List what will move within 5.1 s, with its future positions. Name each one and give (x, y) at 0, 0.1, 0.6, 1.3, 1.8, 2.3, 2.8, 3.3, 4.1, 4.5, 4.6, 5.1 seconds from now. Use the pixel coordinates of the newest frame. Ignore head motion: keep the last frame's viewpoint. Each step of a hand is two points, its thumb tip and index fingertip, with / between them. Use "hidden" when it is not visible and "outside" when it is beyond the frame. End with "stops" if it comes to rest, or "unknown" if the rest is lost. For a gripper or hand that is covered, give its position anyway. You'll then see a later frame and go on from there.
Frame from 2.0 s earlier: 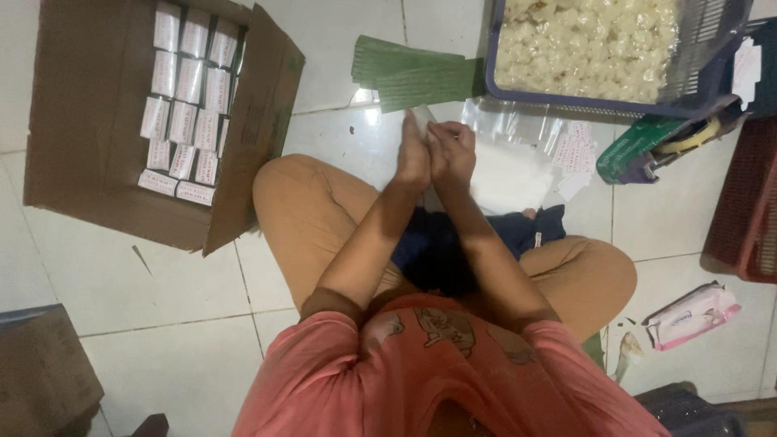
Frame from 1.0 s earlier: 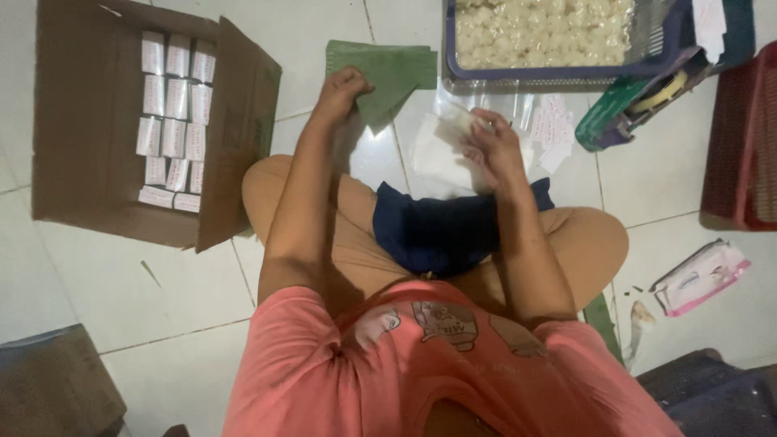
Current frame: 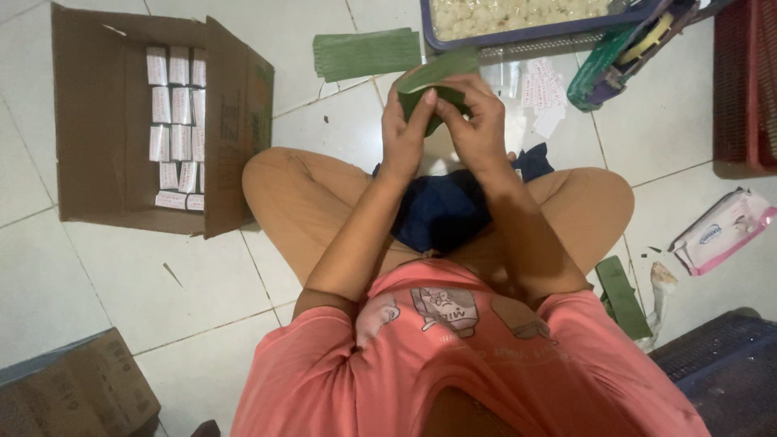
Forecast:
green banana leaf wrapper: (435, 91) (432, 87) (426, 113) (478, 114) (506, 103) (431, 138) (443, 160) (422, 123) (412, 140) (428, 130) (429, 128) (418, 134)
clear plastic wrapping sheet: hidden hidden hidden hidden (466, 81) (409, 112) (373, 148) (414, 124) hidden hidden hidden hidden
left hand: (428, 97)/(419, 73) (432, 101)/(421, 73) (414, 118)/(409, 90) (476, 76)/(478, 59) (456, 73)/(462, 58) (403, 101)/(393, 85) (372, 128)/(371, 122) (398, 121)/(401, 99) (423, 134)/(415, 119) (438, 121)/(429, 105) (437, 120)/(429, 105) (425, 125)/(417, 107)
right hand: (433, 105)/(439, 81) (441, 101)/(454, 73) (423, 122)/(435, 106) (476, 106)/(485, 92) (507, 91)/(514, 83) (444, 137)/(434, 121) (443, 160)/(443, 141) (435, 125)/(444, 110) (542, 102)/(547, 101) (553, 113)/(565, 111) (554, 110)/(565, 108) (547, 112)/(561, 109)

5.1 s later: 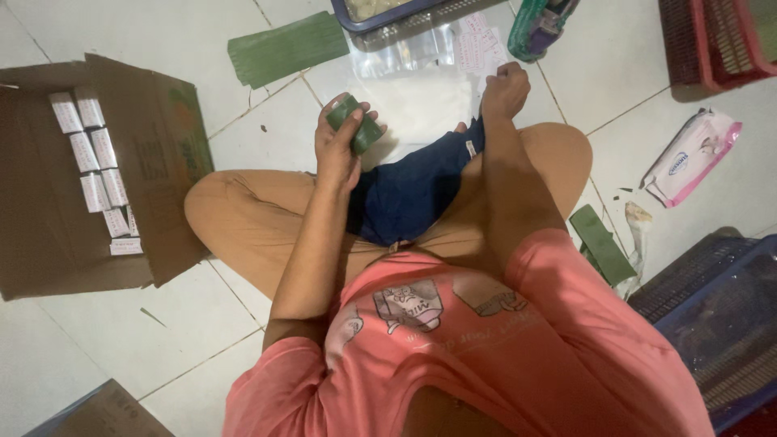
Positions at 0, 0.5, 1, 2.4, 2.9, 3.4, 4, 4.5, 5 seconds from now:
green banana leaf wrapper: (354, 124) (350, 118) (336, 127) (391, 115) (400, 107) (386, 105) (343, 126) (241, 127) (134, 199)
white paper label with red print: hidden (474, 43) (357, 115) hidden hidden hidden hidden (236, 122) (130, 193)
left hand: (357, 114)/(347, 96) (354, 107)/(345, 93) (340, 122)/(332, 96) (377, 109)/(374, 98) (381, 98)/(379, 93) (384, 118)/(379, 108) (345, 127)/(339, 117) (247, 143)/(222, 123) (152, 191)/(125, 197)
right hand: (487, 70)/(500, 63) (482, 33)/(478, 34) (368, 117)/(369, 100) (426, 78)/(444, 44) (555, 11)/(550, 9) (526, 46)/(520, 42) (363, 122)/(356, 102) (257, 126)/(233, 73) (175, 223)/(176, 219)

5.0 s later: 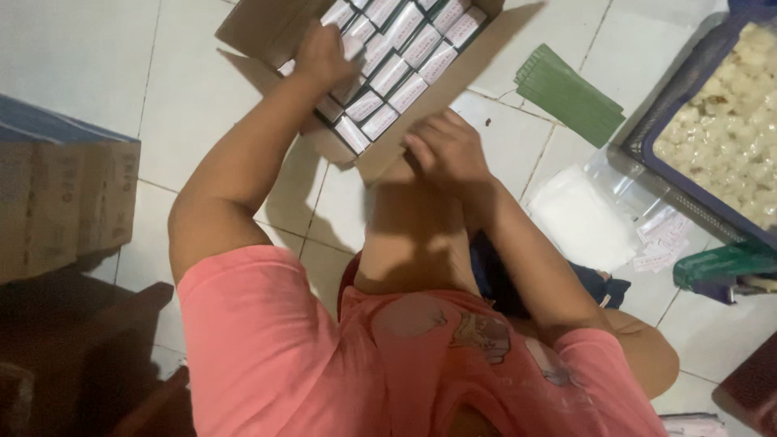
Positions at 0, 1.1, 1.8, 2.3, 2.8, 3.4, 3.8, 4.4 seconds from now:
translucent white plastic sheet: hidden hidden (574, 219) (553, 225) (536, 241) (621, 158) (718, 92) (710, 81)
left hand: (366, 64)/(343, 45) (495, 51)/(476, 49) (570, 183)/(566, 175) (557, 206)/(551, 198) (533, 214)/(541, 213) (629, 112)/(631, 119) (727, 79)/(743, 62) (695, 97)/(698, 89)
right hand: (407, 140)/(408, 136) (497, 201)/(501, 194) (602, 221)/(609, 216) (588, 216)/(581, 203) (552, 229)/(561, 200) (601, 208)/(605, 198) (602, 205)/(609, 196) (596, 205)/(597, 197)

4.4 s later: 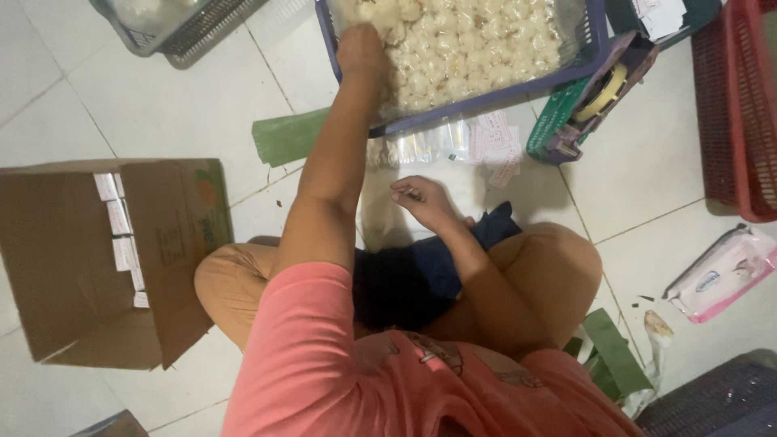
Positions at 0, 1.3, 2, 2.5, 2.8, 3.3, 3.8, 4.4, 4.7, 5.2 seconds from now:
translucent white plastic sheet: (370, 24) (369, 194) (335, 196) (331, 192) (355, 182) (358, 196) (369, 213) (394, 209) (367, 183) (310, 230)
pale food portion: hidden (353, 213) (327, 218) (324, 214) (344, 203) (359, 198) (369, 213) (397, 210) (369, 183) (310, 230)
green banana leaf wrapper: hidden (301, 137) (301, 137) (301, 137) (301, 137) (301, 137) (301, 137) (286, 131) (283, 198) (294, 250)
left hand: (375, 43)/(373, 35) (341, 216)/(341, 171) (321, 224)/(287, 186) (346, 209)/(328, 173) (356, 204)/(359, 177) (336, 182)/(360, 171) (292, 142)/(253, 134) (260, 149)/(255, 153) (270, 193)/(273, 177) (264, 224)/(309, 191)
right hand: (387, 191)/(387, 181) (382, 211)/(385, 198) (341, 218)/(338, 209) (336, 243)/(335, 208) (353, 217)/(349, 193) (357, 213)/(362, 179) (373, 218)/(369, 200) (402, 211)/(406, 190) (376, 186)/(377, 163) (326, 226)/(325, 208)

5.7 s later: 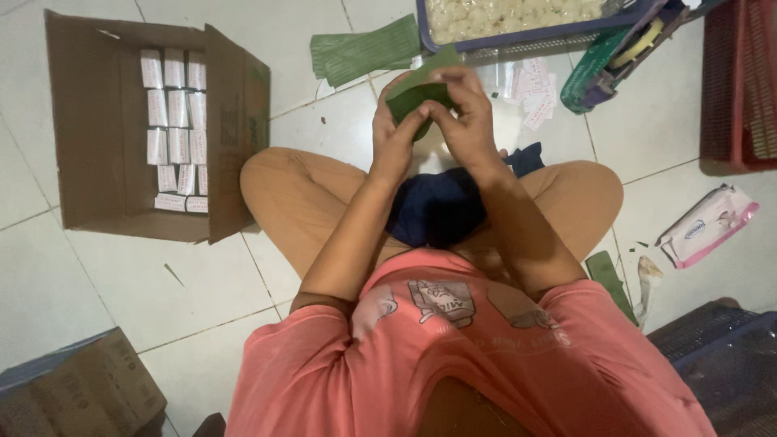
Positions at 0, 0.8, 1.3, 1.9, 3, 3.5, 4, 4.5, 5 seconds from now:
green banana leaf wrapper: (421, 92) (431, 126) (479, 76) (472, 73) (421, 152) (416, 104) (427, 105) (416, 136) (417, 128)
clear plastic wrapping sheet: hidden hidden (448, 78) (439, 81) (365, 120) (393, 116) (423, 106) (413, 138) hidden
left hand: (420, 104)/(409, 76) (428, 117)/(415, 105) (450, 76)/(427, 47) (428, 55)/(423, 54) (339, 90)/(340, 88) (373, 94)/(382, 102) (431, 106)/(422, 78) (419, 128)/(415, 118) (426, 126)/(415, 99)
right hand: (425, 107)/(424, 88) (425, 132)/(440, 121) (470, 69)/(483, 54) (464, 66)/(476, 37) (415, 155)/(412, 134) (424, 105)/(437, 86) (443, 107)/(442, 98) (537, 102)/(553, 102) (547, 98)/(553, 92)

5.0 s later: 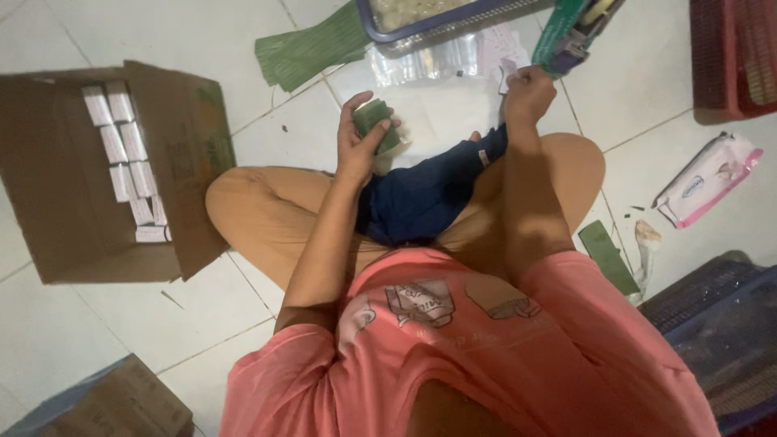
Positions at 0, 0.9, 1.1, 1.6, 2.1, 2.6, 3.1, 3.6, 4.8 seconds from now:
green banana leaf wrapper: (376, 126) (349, 144) (349, 140) (353, 134) (361, 126) (354, 125) (362, 119) (414, 127) (361, 114)
white paper label with red print: (509, 76) (385, 154) (375, 123) (365, 130) (380, 121) (368, 126) (367, 111) hidden hidden
left hand: (386, 122)/(371, 94) (353, 136)/(339, 104) (356, 137)/(335, 100) (364, 127)/(345, 93) (369, 123)/(352, 87) (369, 123)/(348, 89) (362, 127)/(347, 91) (397, 117)/(397, 111) (358, 136)/(351, 130)
right hand: (514, 68)/(520, 61) (399, 148)/(395, 141) (386, 123)/(385, 112) (377, 132)/(376, 117) (388, 117)/(389, 109) (377, 124)/(377, 114) (375, 145)/(366, 110) (589, 36)/(602, 28) (363, 119)/(375, 91)

